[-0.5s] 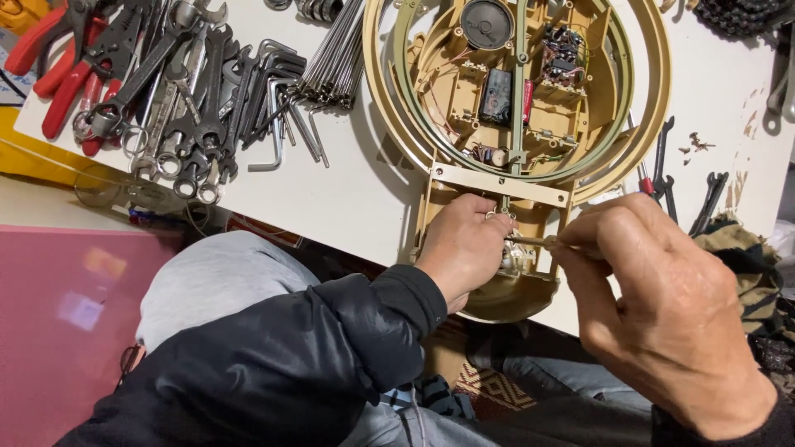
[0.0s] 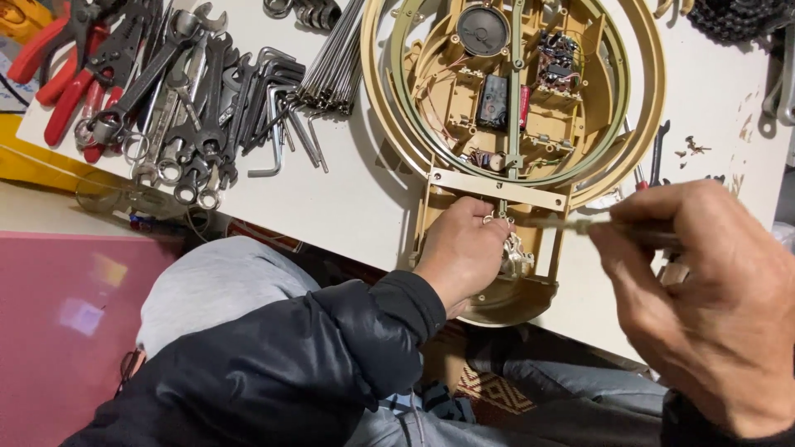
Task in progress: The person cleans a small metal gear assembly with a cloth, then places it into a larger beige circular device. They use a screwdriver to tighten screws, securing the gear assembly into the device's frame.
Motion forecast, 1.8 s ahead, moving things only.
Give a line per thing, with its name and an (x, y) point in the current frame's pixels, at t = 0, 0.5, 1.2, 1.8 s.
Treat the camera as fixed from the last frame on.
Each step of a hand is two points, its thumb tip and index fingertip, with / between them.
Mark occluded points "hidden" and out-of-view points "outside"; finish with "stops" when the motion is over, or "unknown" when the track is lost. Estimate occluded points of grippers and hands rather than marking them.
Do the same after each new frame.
thin metal screwdriver: (589, 227) (576, 222) (567, 218) (568, 216)
right hand: (593, 230)/(622, 219) (570, 225)/(597, 212) (553, 215)/(572, 212) (570, 222)/(578, 213)

